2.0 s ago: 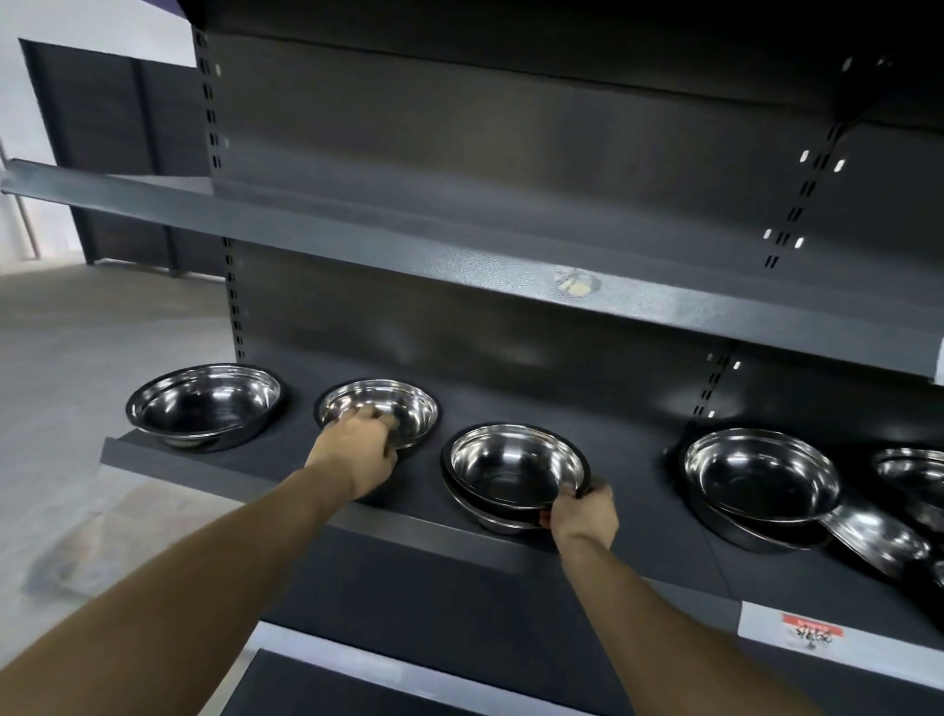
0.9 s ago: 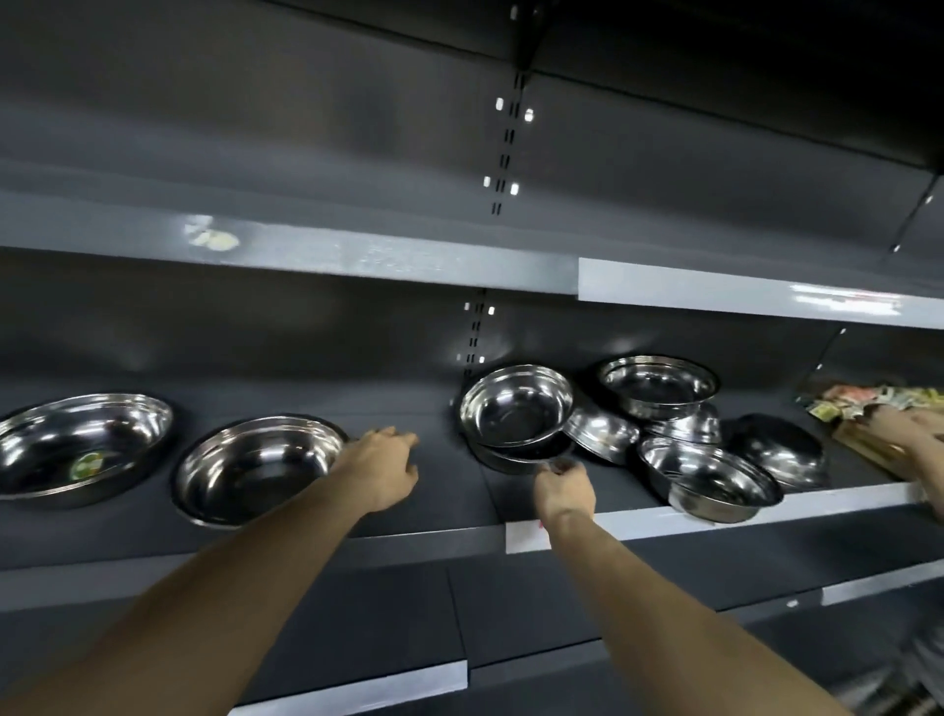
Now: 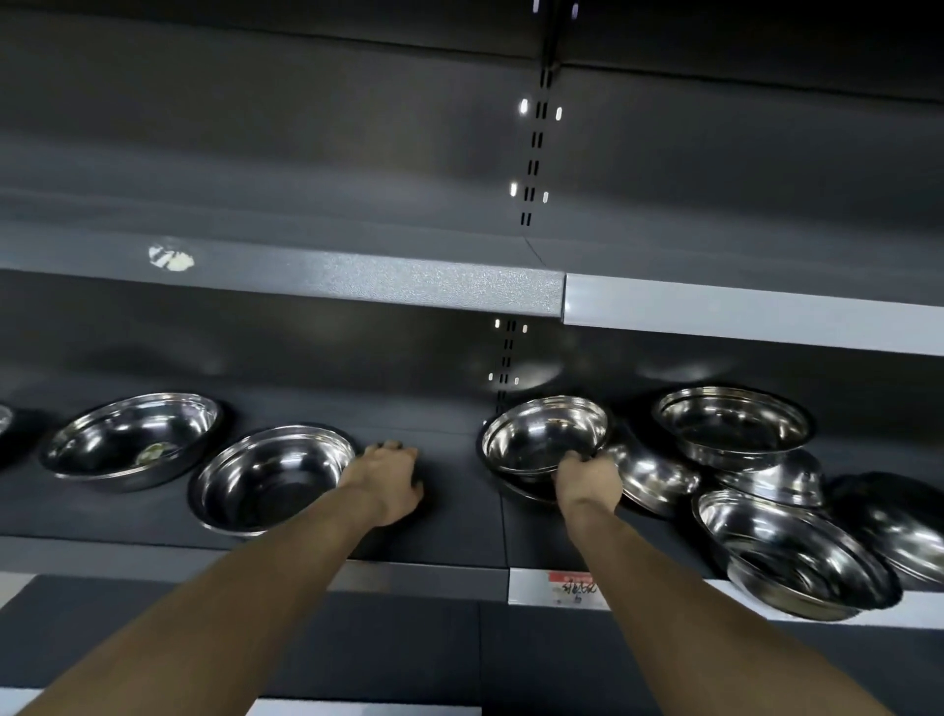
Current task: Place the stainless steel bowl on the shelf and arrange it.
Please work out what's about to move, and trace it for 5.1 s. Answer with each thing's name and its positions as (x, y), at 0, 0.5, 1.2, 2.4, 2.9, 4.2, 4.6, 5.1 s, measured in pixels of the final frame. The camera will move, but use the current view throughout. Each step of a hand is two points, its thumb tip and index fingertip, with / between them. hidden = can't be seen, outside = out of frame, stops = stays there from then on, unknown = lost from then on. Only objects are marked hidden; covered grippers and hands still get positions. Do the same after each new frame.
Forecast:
stainless steel bowl: (544, 435) (433, 449) (427, 481) (414, 494) (414, 494) (414, 494) (414, 494) hidden
stainless steel bowl: (733, 425) (733, 425) (733, 425) (733, 425) (716, 424) (443, 433) (432, 457) (431, 473)
left hand: (419, 480)/(412, 450) (335, 448)/(334, 422) (342, 465)/(344, 434) (608, 476)/(598, 454) (624, 472)/(607, 449) (333, 486)/(321, 456) (324, 503)/(317, 466) (317, 505)/(315, 466)
right hand: (575, 458)/(581, 462) (486, 484)/(478, 482) (469, 524)/(454, 532) (756, 472)/(761, 501) (761, 447)/(736, 466) (482, 470)/(464, 485) (472, 493)/(450, 512) (473, 493)/(473, 502)

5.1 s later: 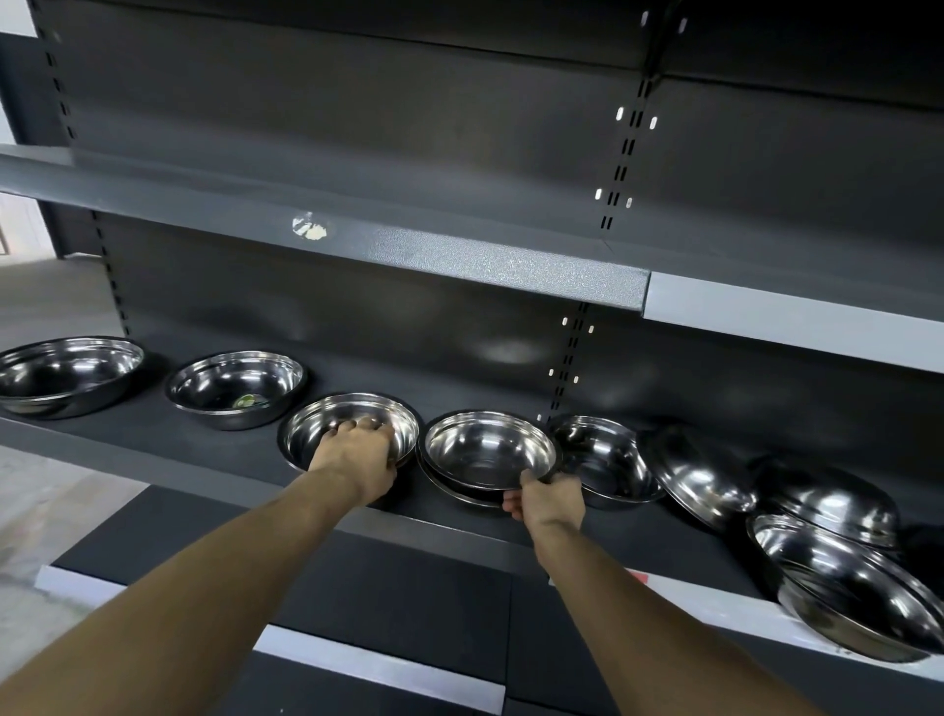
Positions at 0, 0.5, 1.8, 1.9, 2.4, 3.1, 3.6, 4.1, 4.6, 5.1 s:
stainless steel bowl: (851, 586) (851, 586) (851, 586) (852, 587) (860, 604) (782, 508) (574, 432) (496, 442) (490, 463) (486, 463)
left hand: (389, 462)/(388, 429) (451, 456)/(446, 432) (761, 580)/(752, 537) (746, 574)/(737, 531) (732, 560)/(738, 504) (630, 515)/(618, 470) (460, 484)/(445, 443) (413, 490)/(397, 447) (437, 477)/(415, 421) (584, 475)/(566, 447)
right hand: (528, 475)/(527, 484) (597, 474)/(597, 480) (908, 633)/(884, 649) (915, 638)/(883, 647) outside/(930, 662) (841, 569)/(807, 564) (622, 474)/(607, 478) (540, 465)/(529, 479) (533, 478)/(534, 501) (695, 473)/(686, 491)

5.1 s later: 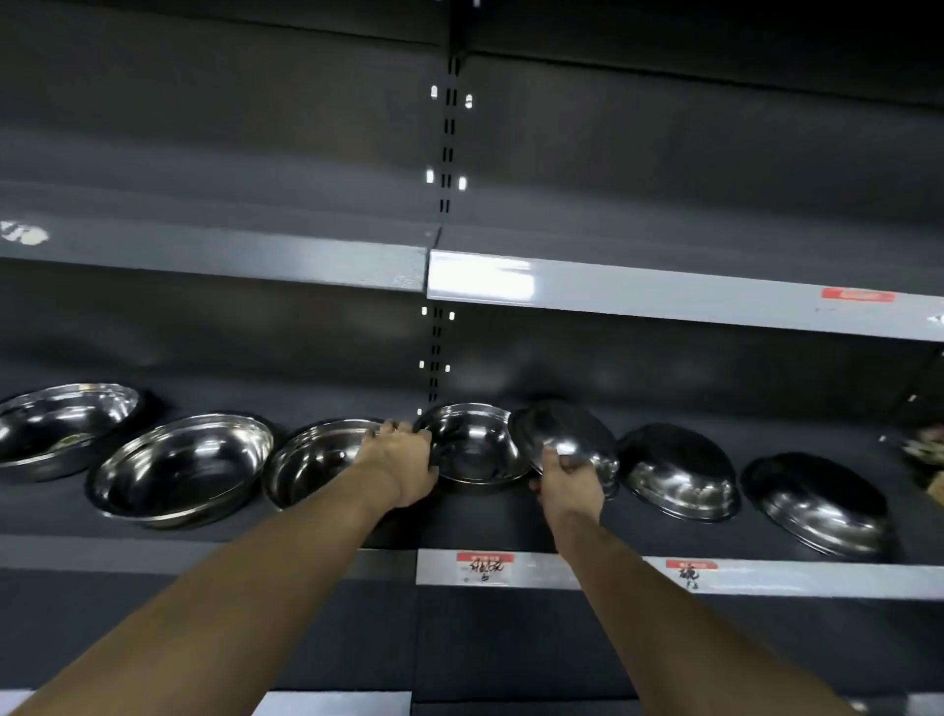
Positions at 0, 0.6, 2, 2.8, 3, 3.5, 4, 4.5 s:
stainless steel bowl: (563, 443) (585, 445) (602, 405) (598, 467) (583, 436) (475, 429) (485, 441) (490, 454)
left hand: (436, 465)/(423, 440) (560, 446)/(536, 422) (555, 396)/(538, 388) (536, 424)/(520, 412) (486, 424)/(464, 398) (377, 454)/(352, 430) (373, 460)/(350, 445) (412, 464)/(394, 447)
right hand: (548, 445)/(544, 464) (630, 455)/(617, 479) (630, 485)/(661, 432) (671, 495)/(659, 504) (646, 464)/(632, 473) (526, 433)/(517, 441) (521, 448)/(534, 455) (541, 473)/(555, 481)

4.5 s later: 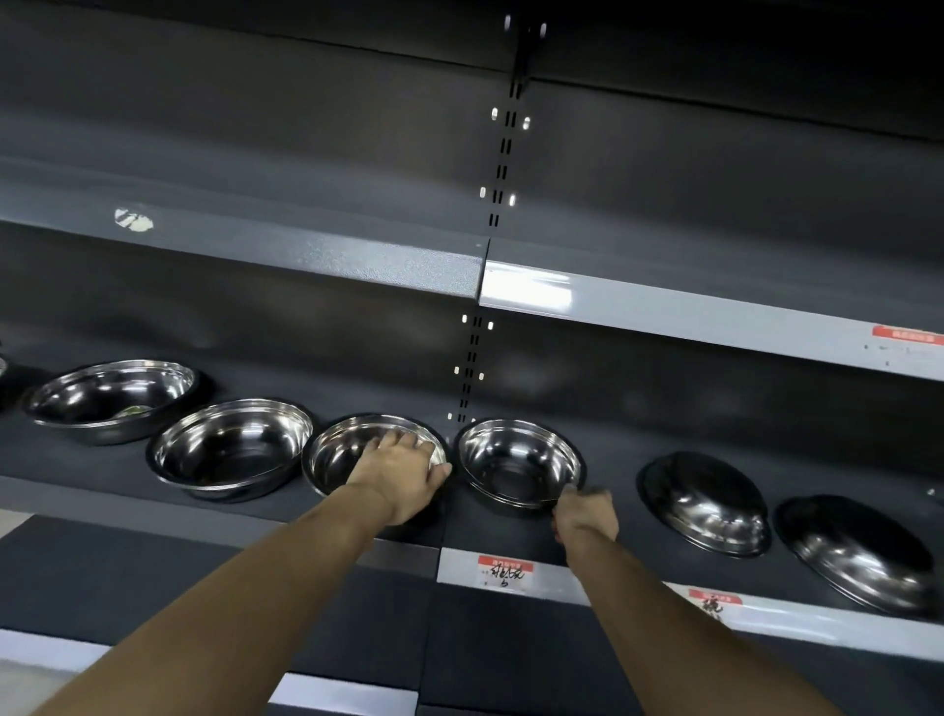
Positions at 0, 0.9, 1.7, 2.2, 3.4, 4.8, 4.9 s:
stainless steel bowl: (705, 503) (705, 503) (715, 503) (709, 496) (720, 523) (574, 444) (561, 446)
left hand: (445, 464)/(427, 447) (655, 505)/(630, 484) (701, 499)/(669, 479) (712, 496)/(666, 482) (673, 486)/(685, 494) (490, 449)/(475, 442) (480, 450)/(465, 444)
right hand: (568, 487)/(581, 497) (756, 546)/(744, 552) (763, 514)/(756, 534) (740, 505)/(746, 514) (811, 526)/(778, 556) (643, 474)/(629, 483) (628, 473)/(615, 482)

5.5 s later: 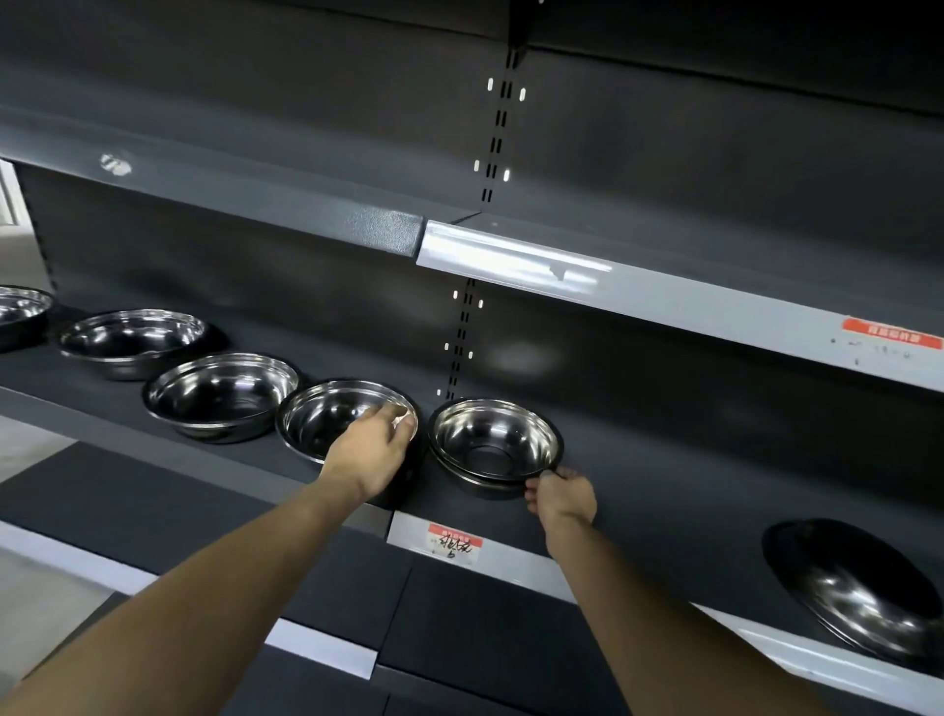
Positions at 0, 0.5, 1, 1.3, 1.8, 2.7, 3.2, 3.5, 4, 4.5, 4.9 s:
stainless steel bowl: (858, 590) (858, 590) (858, 590) (848, 585) (835, 584) (721, 510) (648, 496) (636, 494) (617, 488) (630, 493) (623, 487)
left hand: (409, 416)/(405, 411) (466, 434)/(465, 423) (659, 498)/(650, 491) (791, 554)/(768, 542) (858, 584)/(806, 546) (696, 462)/(693, 477) (622, 495)/(597, 464) (601, 498)/(579, 489) (498, 516)/(506, 522) (454, 542)/(466, 529) (387, 554)/(389, 539)
right hand: (544, 481)/(545, 472) (579, 514)/(567, 517) (790, 558)/(776, 557) outside (925, 590)/(916, 615) (844, 564)/(845, 514) (755, 524)/(745, 517) (729, 532)/(711, 533) (670, 538)/(676, 546) (689, 560)/(702, 552) (632, 581)/(639, 549)

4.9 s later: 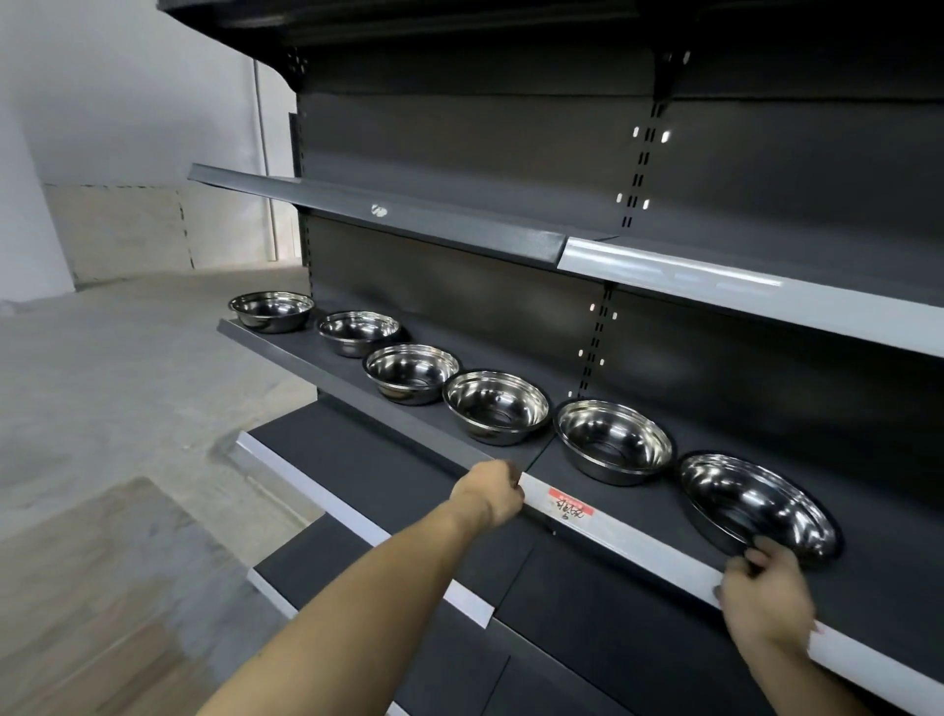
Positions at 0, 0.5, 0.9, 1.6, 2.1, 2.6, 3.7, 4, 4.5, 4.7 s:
left hand: (514, 486)/(516, 481) (467, 572)/(473, 541) (417, 608)/(414, 560) (31, 555)/(50, 534) outside/(12, 474) (63, 414)/(83, 400) (208, 345)/(215, 341) (206, 335)/(213, 333) (204, 335)/(211, 333) (208, 340)/(215, 339)
right hand: (734, 565)/(749, 543) (671, 650)/(679, 622) (637, 681)/(655, 645) (137, 556)/(190, 519) (78, 483)/(126, 456) (144, 410)/(177, 395) (271, 340)/(288, 345) (261, 313)/(274, 326) (271, 322)/(273, 331) (273, 315)/(271, 330)

